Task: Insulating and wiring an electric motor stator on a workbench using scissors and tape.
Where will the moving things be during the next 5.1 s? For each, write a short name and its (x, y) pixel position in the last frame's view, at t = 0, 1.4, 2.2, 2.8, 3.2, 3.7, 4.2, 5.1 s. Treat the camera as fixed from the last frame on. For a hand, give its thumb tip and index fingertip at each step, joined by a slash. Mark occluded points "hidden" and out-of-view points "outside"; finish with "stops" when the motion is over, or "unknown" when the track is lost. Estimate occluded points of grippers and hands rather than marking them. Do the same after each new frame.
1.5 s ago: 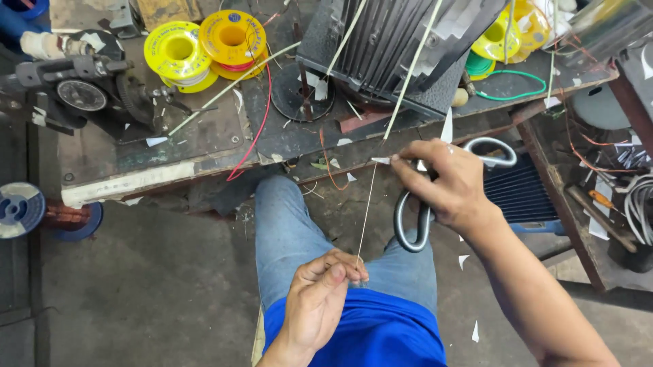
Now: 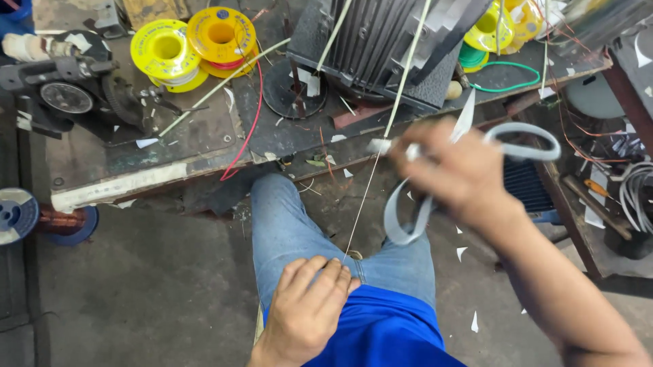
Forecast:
black and grey scissors: (444, 163) (419, 178) (431, 180) (414, 205) (436, 155) (426, 174) (457, 139) (403, 191)
copper lead wire in white sleeve: (388, 133) (395, 127) (407, 126) (392, 129) (383, 126) (384, 128) (388, 125) (382, 128)
left hand: (359, 284)/(348, 276) (233, 199)/(242, 206) (285, 202)/(287, 183) (350, 259)/(362, 233) (347, 259)/(362, 233) (346, 259)/(354, 231) (325, 261)/(345, 228) (342, 268)/(358, 243)
right hand: (404, 168)/(398, 165) (394, 147)/(387, 136) (405, 152)/(397, 140) (370, 213)/(368, 209) (396, 168)/(388, 158) (383, 177)/(382, 171) (405, 157)/(399, 152) (378, 187)/(376, 183)

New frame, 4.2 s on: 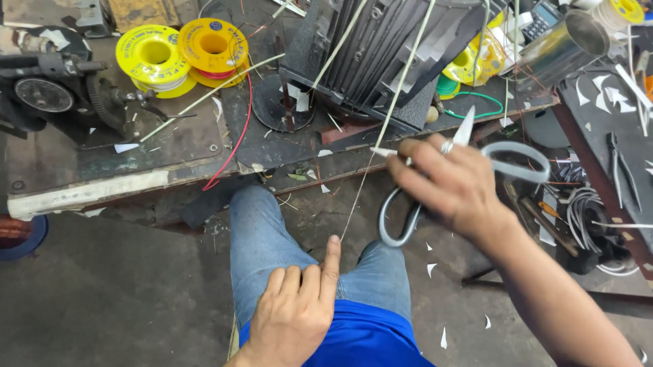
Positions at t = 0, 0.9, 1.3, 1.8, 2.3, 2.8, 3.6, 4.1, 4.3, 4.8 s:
black and grey scissors: (444, 158) (391, 205) (406, 187) (440, 165) (474, 196) (439, 219) (435, 230) (397, 197) (393, 199) (440, 191)
copper lead wire in white sleeve: (379, 143) (371, 145) (372, 143) (379, 144) (411, 149) (393, 151) (391, 152) (380, 143) (394, 131) (414, 133)
left hand: (314, 273)/(335, 240) (329, 280)/(346, 255) (333, 276)/(350, 253) (314, 276)/(337, 244) (386, 329)/(383, 331) (403, 311)/(405, 304) (371, 317)/(370, 312) (389, 315)/(368, 306) (374, 277)/(353, 276) (288, 206)/(293, 196)
right hand: (396, 172)/(390, 168) (367, 201)/(365, 196) (384, 177)/(384, 169) (395, 186)/(396, 169) (427, 175)/(432, 170) (408, 237)/(394, 227) (412, 211)/(404, 203) (401, 172)/(421, 116) (389, 175)/(407, 124) (407, 170)/(412, 147)

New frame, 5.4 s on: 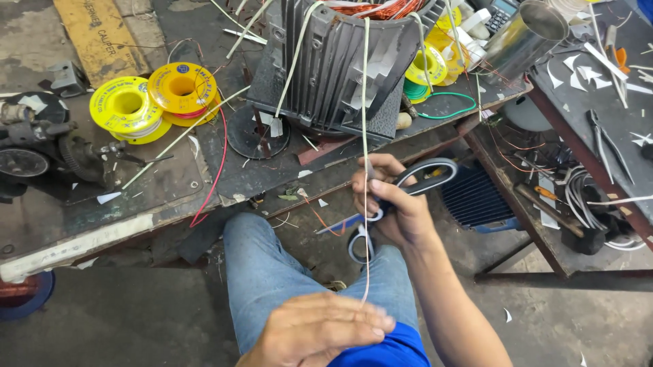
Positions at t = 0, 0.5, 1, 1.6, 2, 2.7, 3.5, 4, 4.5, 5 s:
black and grey scissors: (377, 211) (383, 212) (397, 196) (401, 186) (393, 206) (411, 271) (383, 203) (374, 241) (407, 222) (375, 271)
copper lead wire in white sleeve: (365, 153) (356, 161) (351, 170) (352, 167) (350, 172) (344, 176) (344, 173) (338, 171) (338, 169) (347, 171)
left hand: (349, 345)/(377, 330) (315, 260)/(314, 243) (335, 286)/(340, 275) (333, 286)/(338, 275) (328, 288)/(336, 274) (300, 293)/(322, 289) (296, 284)/(321, 272) (298, 304)/(286, 278) (315, 308)/(314, 305) (308, 299)/(304, 283)
right hand: (372, 188)/(364, 163) (371, 191)/(367, 164) (352, 207)/(361, 200) (362, 190)/(361, 186) (352, 211)/(357, 210) (374, 248)/(374, 239) (388, 174)/(408, 158) (343, 250)/(332, 240) (376, 196)/(367, 184) (341, 239)/(331, 226)

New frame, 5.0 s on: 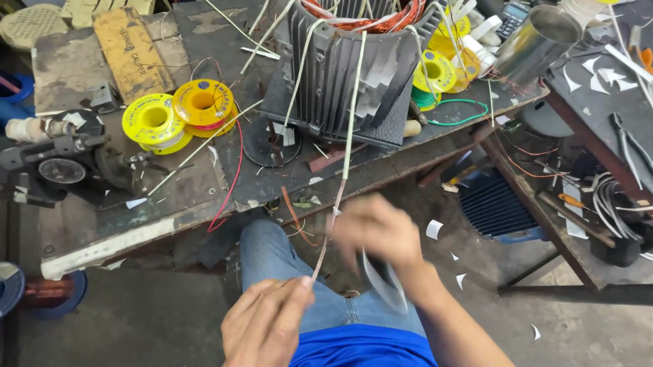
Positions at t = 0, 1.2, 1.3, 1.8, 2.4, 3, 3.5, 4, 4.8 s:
black and grey scissors: (375, 270) (363, 242) (361, 236) (400, 257) (403, 255) (427, 196) (445, 158) (430, 171) (389, 293)
copper lead wire in white sleeve: (345, 173) (352, 170) (353, 174) (358, 176) (351, 178) (343, 174) (323, 159) stops
second copper lead wire in white sleeve: (435, 96) (435, 96) (435, 96) (435, 96) (435, 96) (435, 96) (425, 75) (414, 134) (395, 150)
left hand: (309, 295)/(306, 280) (338, 316)/(335, 291) (352, 333)/(339, 296) (265, 219)/(264, 193) (315, 282)/(327, 275) (319, 274)/(324, 259) (305, 223)/(293, 188) (278, 213)/(259, 170) (310, 237)/(313, 223)
right hand: (342, 239)/(332, 227) (349, 213)/(334, 189) (336, 214)/(325, 203) (382, 237)/(369, 234) (367, 243)/(356, 235) (402, 160)/(401, 148) (424, 134)/(432, 122) (411, 157)/(410, 151) (365, 283)/(355, 289)

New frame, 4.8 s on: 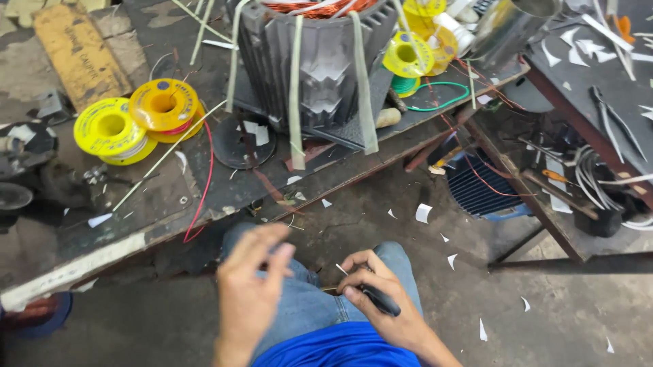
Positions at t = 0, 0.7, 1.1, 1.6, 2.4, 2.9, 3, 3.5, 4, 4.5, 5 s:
black and grey scissors: (373, 296) (424, 289) (441, 257) (408, 268) (404, 288) (371, 271) (364, 262) (402, 231) (395, 215) (389, 211) (395, 203)
second copper lead wire in white sleeve: (370, 145) (384, 126) (399, 129) (372, 151) (350, 152) (353, 154) (353, 155) (339, 156) (331, 156) (331, 157) (336, 152)
left hand: (286, 245)/(289, 229) (405, 169)/(407, 155) (406, 161)/(421, 157) (377, 218)/(382, 214) (318, 208)/(321, 209) (352, 309)/(355, 298) (355, 324)/(361, 312) (343, 305)/(348, 299) (327, 305)/(335, 299) (328, 306)/(334, 298) (333, 306)/(333, 278)
right hand: (347, 287)/(339, 293) (398, 274)/(390, 262) (434, 231)/(432, 208) (374, 250)/(369, 246) (375, 277)/(373, 286) (349, 252)/(353, 261) (340, 250)/(343, 255) (372, 226)/(373, 216) (355, 245)/(362, 229) (362, 217)/(344, 198) (368, 198)/(348, 187)

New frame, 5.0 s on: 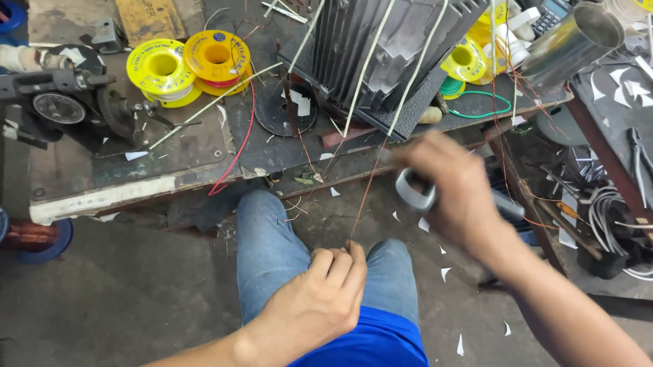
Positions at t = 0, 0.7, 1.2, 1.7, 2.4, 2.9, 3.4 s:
black and grey scissors: (434, 192) (415, 209) (423, 194) (393, 223) (392, 221) (423, 172) (394, 229)
second copper lead wire in white sleeve: (391, 129) (385, 129) (390, 128) (379, 127) stops
left hand: (353, 279)/(355, 254) (345, 276)/(347, 248) (342, 274)/(343, 274) (316, 270)/(319, 261) (317, 272)/(321, 264) (321, 274)/(326, 264) (328, 268)/(332, 265)
right hand: (406, 183)/(390, 168) (377, 223)/(363, 201) (391, 158)/(388, 154) (365, 234)/(359, 212) (361, 225)/(359, 217) (380, 177)/(380, 172) (365, 214)/(362, 213)

